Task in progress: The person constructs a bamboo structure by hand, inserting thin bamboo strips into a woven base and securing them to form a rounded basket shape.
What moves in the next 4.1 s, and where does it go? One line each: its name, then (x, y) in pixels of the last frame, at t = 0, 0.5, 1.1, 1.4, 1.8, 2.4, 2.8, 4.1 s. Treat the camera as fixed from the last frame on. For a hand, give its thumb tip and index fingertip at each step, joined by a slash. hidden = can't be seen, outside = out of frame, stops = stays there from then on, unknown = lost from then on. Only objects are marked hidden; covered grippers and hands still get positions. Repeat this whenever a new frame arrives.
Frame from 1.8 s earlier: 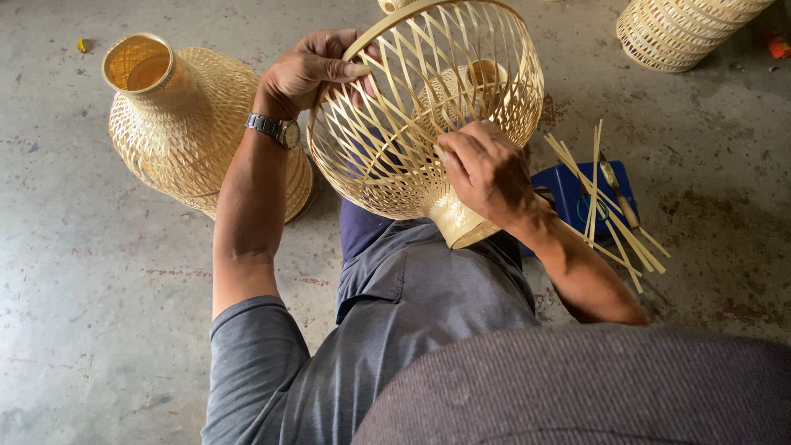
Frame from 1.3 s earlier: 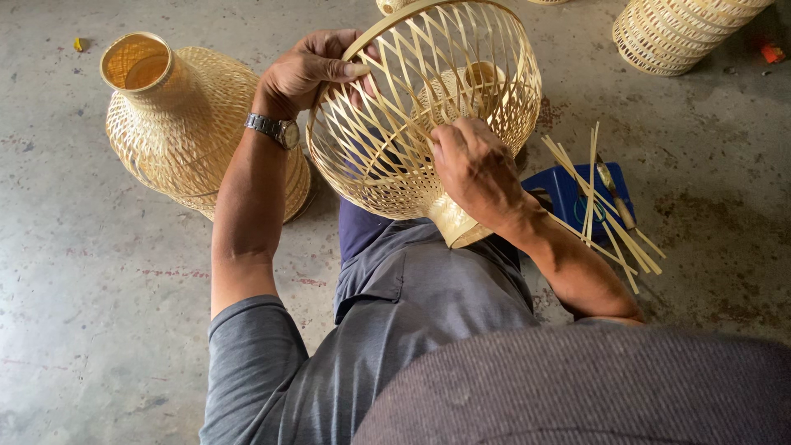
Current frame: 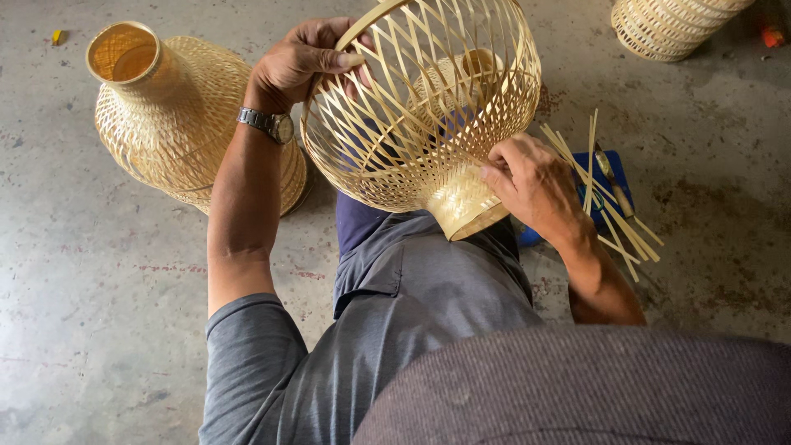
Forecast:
thin bamboo strip: (598, 237) (598, 240) (598, 246) (598, 247) (598, 248) (596, 232) (594, 228) (643, 237)
left hand: (355, 57)/(369, 46) (359, 57)/(374, 49) (359, 58)/(374, 49) (360, 59)/(375, 50) (360, 59)/(376, 48) (362, 54)/(385, 40) (356, 44)/(380, 42) (351, 48)/(368, 55)
right hand: (484, 168)/(499, 162) (476, 166)/(492, 165) (475, 162)/(487, 162) (475, 160)/(483, 162) (471, 156)/(481, 157) (417, 143)/(418, 116) (419, 116)/(410, 102) (336, 75)/(357, 64)

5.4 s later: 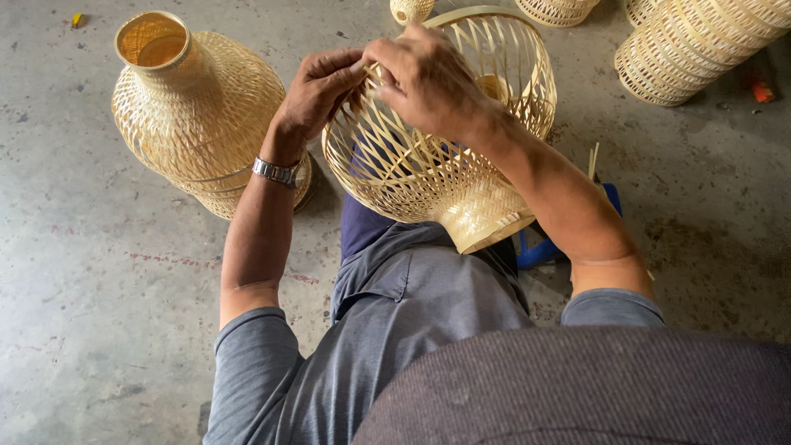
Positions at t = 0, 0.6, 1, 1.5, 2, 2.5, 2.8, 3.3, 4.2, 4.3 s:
left hand: (360, 65)/(378, 60) (360, 66)/(373, 57) (359, 67)/(372, 58) (359, 67)/(372, 56) (361, 67)/(374, 61) (361, 66)/(374, 60) (361, 66)/(374, 60) (358, 66)/(372, 59) (387, 70)/(391, 62) (386, 68)/(389, 59)
right hand: (377, 86)/(377, 67) (383, 84)/(375, 68) (381, 90)/(367, 72) (383, 79)/(376, 70) (392, 89)/(383, 76) (393, 86)/(384, 77) (389, 80)/(384, 75) (400, 90)/(396, 77) (411, 84)/(412, 80) (419, 80)/(417, 77)

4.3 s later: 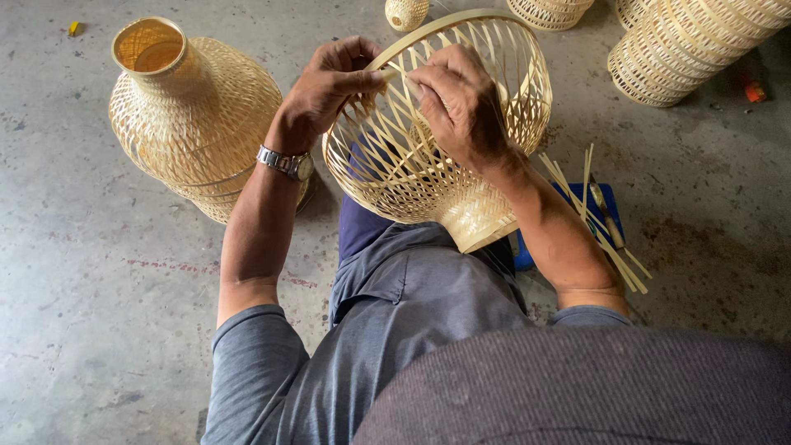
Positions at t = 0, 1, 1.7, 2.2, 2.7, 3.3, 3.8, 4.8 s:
open-weave bamboo basket: (438, 125) (440, 130) (433, 121) (422, 116) (395, 111) (378, 110) stops
thin bamboo strip: hidden hidden (552, 197) (541, 175) (539, 136) (529, 100) (518, 102) (516, 102)
left hand: (382, 73)/(385, 65) (395, 90)/(405, 68) (365, 83)/(379, 57) (349, 86)/(360, 57) (301, 91)/(304, 55) (270, 106)/(268, 72) (272, 108)/(271, 72) (275, 111)/(271, 77)
right hand: (415, 85)/(413, 82) (417, 96)/(416, 93) (437, 146)/(444, 141) (429, 146)/(433, 139) (444, 127)/(448, 124) (429, 133)/(430, 122) (411, 115)/(412, 116) (422, 117)/(419, 117)

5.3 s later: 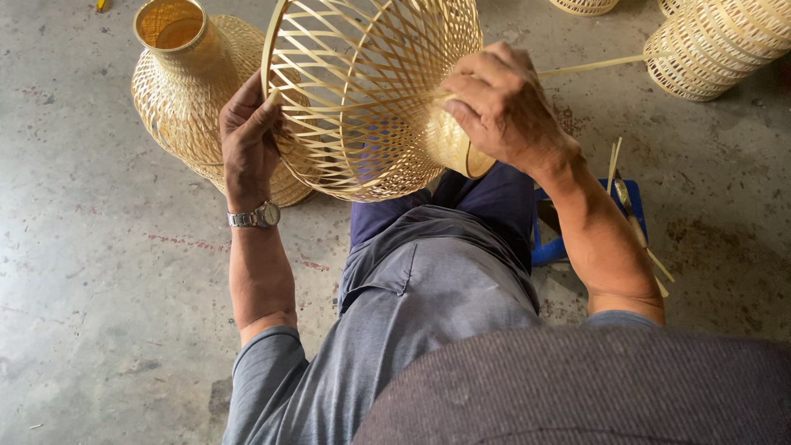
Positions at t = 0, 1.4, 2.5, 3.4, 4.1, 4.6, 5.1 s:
open-weave bamboo basket: (381, 93) (368, 84) (386, 48) (376, 45) (368, 46) (351, 50) (429, 64)
thin bamboo strip: (554, 72) (569, 143) (490, 188) (462, 182) (449, 176) (511, 163) (545, 165)
left hand: (274, 97)/(271, 61) (269, 126)/(268, 103) (341, 149)/(318, 125) (348, 148)/(324, 127) (341, 146)/(319, 124) (278, 131)/(262, 104) (315, 107)/(315, 68)
right hand: (443, 110)/(443, 89) (447, 98)/(445, 90) (454, 63)/(456, 72) (443, 45)/(444, 59) (433, 43)/(435, 57) (515, 35)/(512, 33) (517, 56)/(532, 76)

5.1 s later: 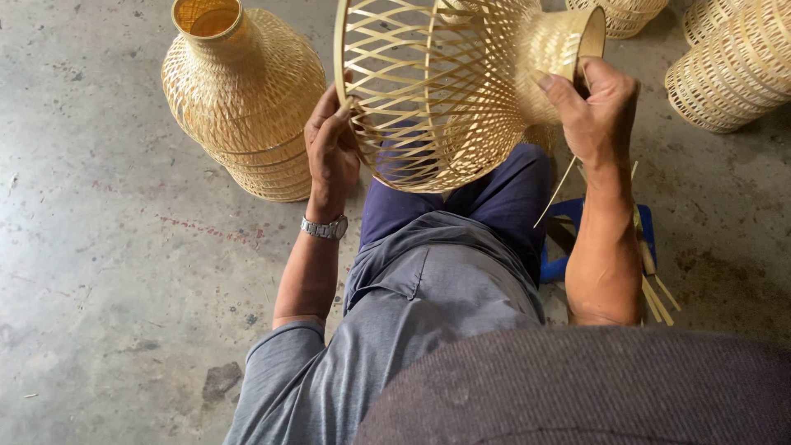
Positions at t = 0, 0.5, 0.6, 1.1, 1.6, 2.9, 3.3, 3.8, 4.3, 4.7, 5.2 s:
open-weave bamboo basket: (457, 77) (476, 85) (479, 85) (476, 89) (482, 92) (480, 84) (482, 82) (501, 83) (497, 86) stops
thin bamboo strip: (562, 183) (558, 198) (557, 200) (552, 206) (555, 210) hidden (563, 234) (547, 217) (532, 218) stops
left hand: (343, 108)/(347, 72) (364, 125)/(363, 80) (363, 129)/(362, 86) (358, 124)/(357, 93) (379, 124)/(352, 90) (342, 93)/(357, 88) (369, 107)/(374, 100) (389, 104)/(366, 67) (446, 150)/(443, 104) (442, 145)/(446, 117) (441, 149)/(447, 123)
right hand: (543, 75)/(556, 96) (559, 100)/(575, 131) (562, 107)/(573, 132) (557, 114)/(567, 138) (560, 122)/(569, 137) (537, 149)/(562, 172) (542, 141)/(550, 142) (554, 140)/(561, 145) (550, 145)/(558, 154) stops

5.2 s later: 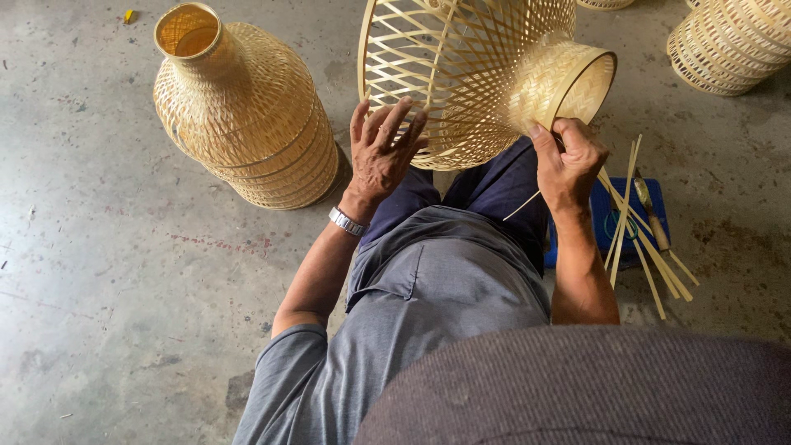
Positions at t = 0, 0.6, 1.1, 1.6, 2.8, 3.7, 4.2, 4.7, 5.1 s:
open-weave bamboo basket: (476, 72) (471, 72) (468, 73) (468, 74) (466, 77) (471, 71) (495, 59) (487, 59) (482, 72)
left hand: (426, 140)/(427, 112) (431, 146)/(411, 102) (429, 148)/(415, 114) (429, 150)/(408, 106) (424, 152)/(403, 93) (388, 114)/(377, 79) (383, 130)/(352, 94) (388, 139)/(385, 115) (308, 108)/(245, 72)
right hand: (534, 122)/(544, 132) (528, 125)/(543, 136) (521, 124)/(537, 132) (519, 126)/(536, 137) (517, 131)/(532, 142) (534, 138)/(547, 149) (555, 159)/(572, 160) (556, 154)/(572, 160) (560, 143)/(578, 153)

